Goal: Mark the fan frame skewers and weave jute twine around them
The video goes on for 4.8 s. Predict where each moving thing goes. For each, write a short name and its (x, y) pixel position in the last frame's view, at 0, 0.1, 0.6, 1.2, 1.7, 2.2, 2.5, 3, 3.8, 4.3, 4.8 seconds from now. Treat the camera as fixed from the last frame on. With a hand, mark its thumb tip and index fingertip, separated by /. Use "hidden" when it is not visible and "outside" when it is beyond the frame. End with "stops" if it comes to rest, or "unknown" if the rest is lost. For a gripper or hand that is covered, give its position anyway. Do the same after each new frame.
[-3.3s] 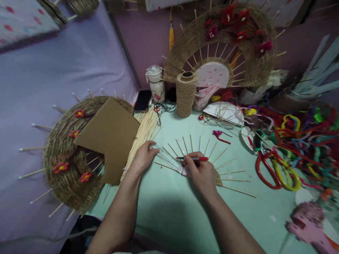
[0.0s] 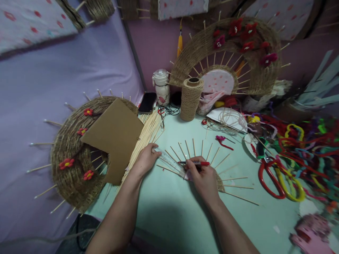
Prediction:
clear plastic ruler: (170, 162) (170, 162) (170, 162) (170, 162) (170, 162) (170, 162) (170, 161) (163, 147) (171, 155) stops
red pen: (194, 163) (194, 163) (194, 163) (194, 163) (194, 163) (194, 163) (197, 163) (202, 162) (205, 163) stops
left hand: (160, 152)/(158, 146) (160, 152)/(158, 146) (160, 151)/(158, 147) (160, 152)/(158, 147) (160, 152)/(158, 147) (160, 152)/(158, 146) (161, 152)/(159, 147) (157, 142)/(153, 138) (165, 146)/(163, 142) stops
right hand: (188, 159)/(187, 165) (188, 159)/(187, 165) (189, 159)/(187, 165) (188, 160)/(187, 165) (189, 160)/(187, 165) (189, 160)/(187, 165) (192, 159)/(191, 163) (197, 158)/(195, 161) (201, 159)/(199, 165) stops

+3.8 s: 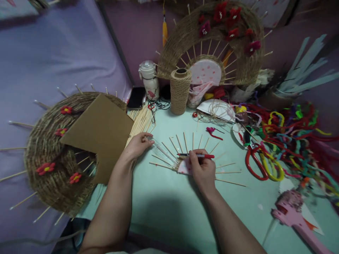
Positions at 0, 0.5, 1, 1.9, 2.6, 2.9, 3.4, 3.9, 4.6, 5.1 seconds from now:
red pen: (196, 155) (196, 155) (196, 156) (195, 156) (193, 156) (191, 156) (189, 156) stops
right hand: (192, 151)/(191, 157) (192, 151)/(191, 157) (192, 151)/(190, 158) (191, 152)/(190, 158) (188, 152)/(187, 158) (186, 153)/(186, 158) (184, 153)/(183, 158) stops

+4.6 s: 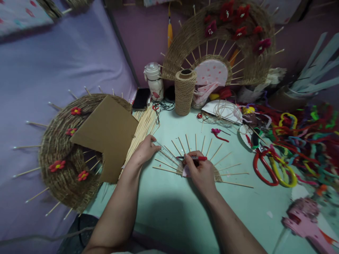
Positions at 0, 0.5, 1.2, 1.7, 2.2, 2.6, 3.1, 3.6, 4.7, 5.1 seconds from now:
red pen: (192, 158) (192, 158) (192, 157) (192, 158) (193, 157) (197, 156) (209, 155) (207, 155) (201, 156) (200, 156)
left hand: (160, 146)/(156, 142) (160, 146)/(156, 141) (160, 146)/(156, 141) (160, 147)/(156, 141) (160, 146)/(156, 141) (159, 141)/(156, 138) (162, 142)/(159, 137) stops
right hand: (187, 155)/(186, 160) (187, 155)/(186, 160) (186, 154)/(186, 160) (187, 154)/(186, 159) (187, 154)/(187, 159) (192, 153)/(191, 158) (205, 149)/(203, 156) (204, 149)/(202, 156) (196, 152)/(195, 158) (195, 152)/(194, 158)

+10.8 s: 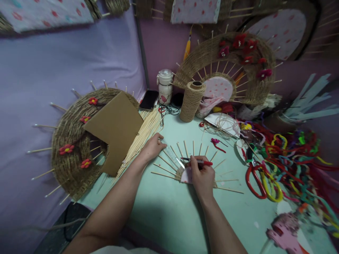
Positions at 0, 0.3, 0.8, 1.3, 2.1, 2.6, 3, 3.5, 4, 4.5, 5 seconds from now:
red pen: (197, 161) (201, 161) (206, 160) (205, 161) (205, 160) (204, 160) (204, 160) (202, 161) (200, 161) stops
left hand: (166, 144)/(164, 139) (164, 138)/(162, 135) (171, 140)/(170, 135) (172, 140)/(171, 135) (173, 139)/(171, 134) (172, 139)/(171, 134) (172, 141)/(171, 136) stops
right hand: (193, 157)/(191, 162) (198, 156)/(195, 161) (204, 155)/(201, 160) (203, 155)/(200, 160) (202, 155)/(199, 160) (201, 155)/(199, 160) (200, 156)/(198, 160) (199, 155)/(196, 162) (197, 156)/(194, 163) stops

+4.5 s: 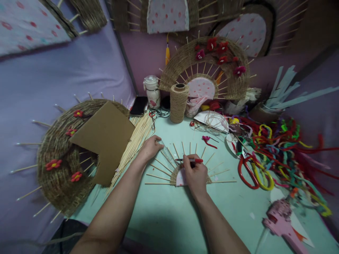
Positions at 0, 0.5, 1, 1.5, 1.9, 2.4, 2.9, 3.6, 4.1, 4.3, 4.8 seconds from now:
clear plastic ruler: (168, 155) (168, 155) (168, 155) (168, 155) (168, 156) (168, 155) (168, 155) (168, 148) (173, 151) stops
red pen: (190, 160) (189, 160) (189, 160) (189, 160) (189, 161) (189, 160) (188, 161) (200, 159) (203, 159) (200, 160) (199, 160)
left hand: (163, 146)/(161, 141) (163, 146)/(161, 141) (163, 146)/(161, 140) (163, 146)/(161, 141) (163, 146)/(161, 141) (163, 146)/(161, 141) (163, 146)/(161, 141) (162, 138)/(160, 135) (168, 142)/(167, 138) (167, 142)/(166, 138) (166, 140)/(165, 135)
right hand: (186, 155)/(185, 163) (185, 156)/(185, 163) (185, 156)/(185, 163) (185, 156)/(185, 163) (185, 156)/(185, 163) (185, 156)/(184, 163) (184, 156)/(184, 163) (196, 153)/(195, 160) stops

